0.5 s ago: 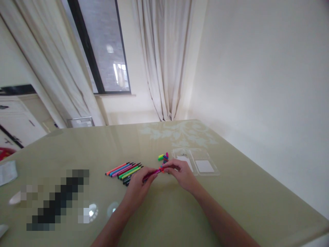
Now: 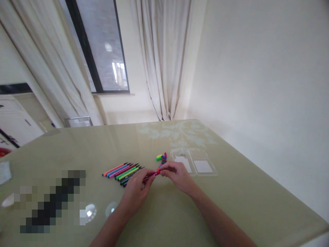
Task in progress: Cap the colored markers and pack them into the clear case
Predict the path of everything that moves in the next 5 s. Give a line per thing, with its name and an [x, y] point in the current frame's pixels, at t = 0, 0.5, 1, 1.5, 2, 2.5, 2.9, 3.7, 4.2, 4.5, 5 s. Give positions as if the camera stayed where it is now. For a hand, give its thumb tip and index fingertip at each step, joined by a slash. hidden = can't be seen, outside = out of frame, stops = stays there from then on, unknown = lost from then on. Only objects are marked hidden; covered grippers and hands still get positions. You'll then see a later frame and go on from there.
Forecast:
magenta marker: [152, 175] [153, 177] [151, 183] [146, 188] [146, 188] [146, 188] [146, 188] [146, 188] [146, 188] [146, 188] [153, 184]
red marker: [124, 171] [124, 171] [124, 171] [124, 171] [129, 169] [129, 168] [150, 171] [153, 174] [168, 203] [168, 210] [166, 211]
red marker cap: [162, 171] [161, 173] [168, 163] [166, 164] [164, 165] [164, 165] [164, 165] [163, 170] [179, 199] [181, 205] [181, 205]
left hand: [155, 176]/[156, 176] [157, 178]/[160, 176] [153, 180]/[154, 178] [124, 169]/[126, 170] [125, 168]/[126, 169] [125, 168]/[125, 169] [147, 171]/[153, 171] [153, 173]/[157, 172] [169, 201]/[172, 205] [171, 204]/[170, 205] [154, 181]/[153, 184]
right hand: [160, 173]/[158, 172] [160, 174]/[158, 174] [166, 164]/[165, 163] [165, 166]/[163, 165] [163, 167]/[162, 166] [163, 168]/[162, 167] [165, 163]/[163, 163] [162, 170]/[161, 169] [168, 155]/[169, 158] [167, 151]/[168, 152] [165, 154]/[165, 155]

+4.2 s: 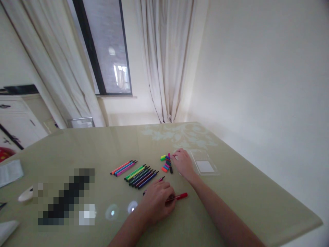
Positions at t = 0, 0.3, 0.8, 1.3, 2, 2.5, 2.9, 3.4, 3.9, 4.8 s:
magenta marker: [159, 181] [159, 181] [160, 181] [160, 171] [162, 173] [171, 193] [170, 198] stops
red marker: [174, 198] [174, 205] stops
orange marker: [121, 167] [121, 167] [121, 167] [121, 167] [121, 167] [121, 167] [121, 167] [125, 166] [152, 164] [163, 173]
magenta marker cap: [169, 156] [170, 155] [171, 153] [170, 166] [168, 171] [181, 191] [183, 195] stops
orange marker cap: [164, 169] [164, 169] [164, 169] [164, 169] [164, 169] [164, 169] [166, 173] [169, 173] [172, 165] [171, 170]
left hand: [174, 198]/[176, 201] [175, 201]/[175, 202] [159, 180]/[158, 183] [158, 173]/[159, 172] [161, 175]/[162, 176] [173, 195]/[176, 196] [146, 167]/[148, 169] [120, 167]/[120, 168] [147, 166]/[149, 165] [158, 174]/[161, 174]
right hand: [171, 155]/[172, 158] [170, 152]/[171, 152] [169, 154]/[169, 155] [170, 167]/[169, 165] [168, 172]/[166, 171] [168, 169]/[163, 170] [165, 176]/[165, 177] [168, 175]/[166, 174] [169, 166]/[167, 164] [169, 171]/[169, 169]

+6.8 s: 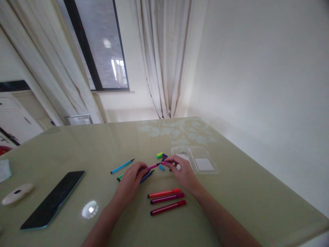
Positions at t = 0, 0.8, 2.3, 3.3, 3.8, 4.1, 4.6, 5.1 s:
pink marker: [152, 167] [160, 173] [160, 192] stops
light blue marker: [122, 167] [122, 167] [156, 167] [160, 185] stops
dark green marker: [134, 173] [134, 173] [134, 173] [134, 173] [134, 173] [138, 168] [148, 168] [155, 172]
pink marker cap: [164, 163] [167, 168] [174, 188] stops
light blue marker cap: [161, 168] [161, 168] [165, 165] [172, 182] stops
left hand: [147, 168]/[148, 170] [156, 177]/[158, 178] [149, 170]/[151, 170] [140, 171]/[139, 175] [133, 170]/[133, 172] [135, 172]/[136, 174] [146, 169]/[147, 169] [151, 173]/[153, 172]
right hand: [165, 162]/[163, 163] [166, 162]/[164, 166] [167, 164]/[164, 164] [168, 168]/[167, 168] [169, 169]/[168, 169] [169, 169]/[168, 169] [165, 165]/[164, 164] [163, 168]/[161, 169]

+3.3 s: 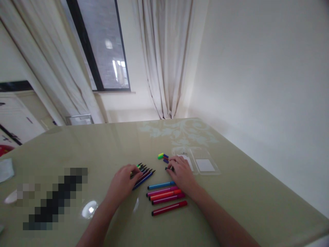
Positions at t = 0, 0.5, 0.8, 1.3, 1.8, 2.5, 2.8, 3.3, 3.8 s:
dark green marker: [140, 169] [140, 169] [139, 169] [149, 168] [156, 172] [163, 182] [160, 190] stops
bright green marker: [138, 165] [138, 165] [138, 165] [138, 165] [138, 165] [138, 165] [138, 165] [135, 161] [153, 167]
dark green marker cap: [168, 169] [168, 169] [168, 169] [165, 164] [164, 169] [171, 180] [173, 186] stops
left hand: [141, 172]/[139, 175] [134, 170]/[134, 172] [135, 173]/[136, 174] [147, 169]/[148, 170] [152, 174]/[154, 173] [162, 182]/[163, 182] [148, 168]/[149, 170] [131, 163]/[133, 164] [147, 168]/[149, 169]
right hand: [168, 169]/[168, 168] [169, 169]/[169, 169] [169, 170]/[169, 170] [166, 166]/[165, 165] [164, 169]/[162, 169] [167, 161]/[164, 164] [160, 160]/[159, 159] [164, 164]/[162, 162] [163, 162]/[160, 161]

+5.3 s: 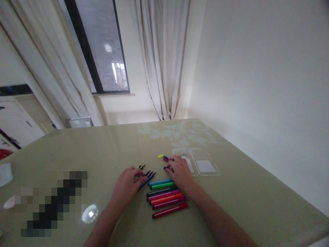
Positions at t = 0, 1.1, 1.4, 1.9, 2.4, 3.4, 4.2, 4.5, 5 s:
dark purple marker: [146, 174] hidden hidden [140, 172] [142, 169] [153, 170] [158, 180] stops
dark blue marker: [147, 180] [150, 171] [147, 171] [144, 181] [144, 181] hidden [147, 175] [146, 177] [150, 171]
dark purple marker cap: [167, 167] [163, 163] [164, 161] [163, 162] [162, 163] [161, 167] [168, 175] stops
left hand: [145, 176]/[144, 177] [149, 173]/[149, 173] [147, 173]/[147, 172] [138, 173]/[138, 177] [144, 171]/[144, 172] [151, 171]/[153, 171] [145, 175]/[144, 177] [144, 179]/[144, 181] [149, 172]/[150, 171]
right hand: [167, 168]/[167, 168] [165, 163]/[162, 162] [166, 162]/[163, 161] [166, 163]/[163, 161] [165, 164]/[163, 162] [162, 168]/[160, 166] [171, 163]/[171, 164] [170, 162]/[170, 162] [165, 164]/[164, 162]

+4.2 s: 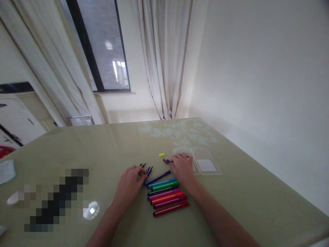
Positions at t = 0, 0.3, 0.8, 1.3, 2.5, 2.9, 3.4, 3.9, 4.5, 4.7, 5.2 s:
dark blue marker: [148, 174] [147, 175] [150, 170] [156, 168] [158, 183] stops
brown marker: [146, 170] [146, 170] hidden hidden [144, 172] [151, 170] [155, 170] [159, 175] [153, 173] stops
black marker: hidden hidden hidden hidden [137, 170] [137, 170] [137, 170] [137, 170] [140, 170] [145, 167] [156, 169]
dark blue marker cap: [169, 161] [169, 160] [164, 161] [165, 164] [170, 178] stops
brown marker cap: [165, 161] [165, 161] hidden hidden [167, 165] [164, 163] [164, 166] [166, 171] [162, 166] [162, 166] hidden
black marker cap: hidden hidden hidden hidden hidden hidden hidden [174, 169] [173, 167] [170, 161] [166, 163]
left hand: [146, 174]/[145, 175] [145, 177]/[145, 179] [150, 170]/[151, 170] [152, 171]/[153, 170] [141, 174]/[140, 175] [150, 171]/[151, 173] [154, 172]/[154, 174] [156, 174]/[159, 176] [138, 172]/[137, 172] [142, 169]/[142, 169] [151, 171]/[151, 171]
right hand: [171, 161]/[171, 163] [170, 161]/[171, 161] [165, 163]/[164, 161] [164, 166]/[163, 163] [169, 165]/[167, 167] [166, 163]/[162, 162] [162, 168]/[162, 166] [173, 157]/[172, 158] [174, 167]/[171, 168] [170, 164]/[168, 163] [166, 164]/[163, 164]

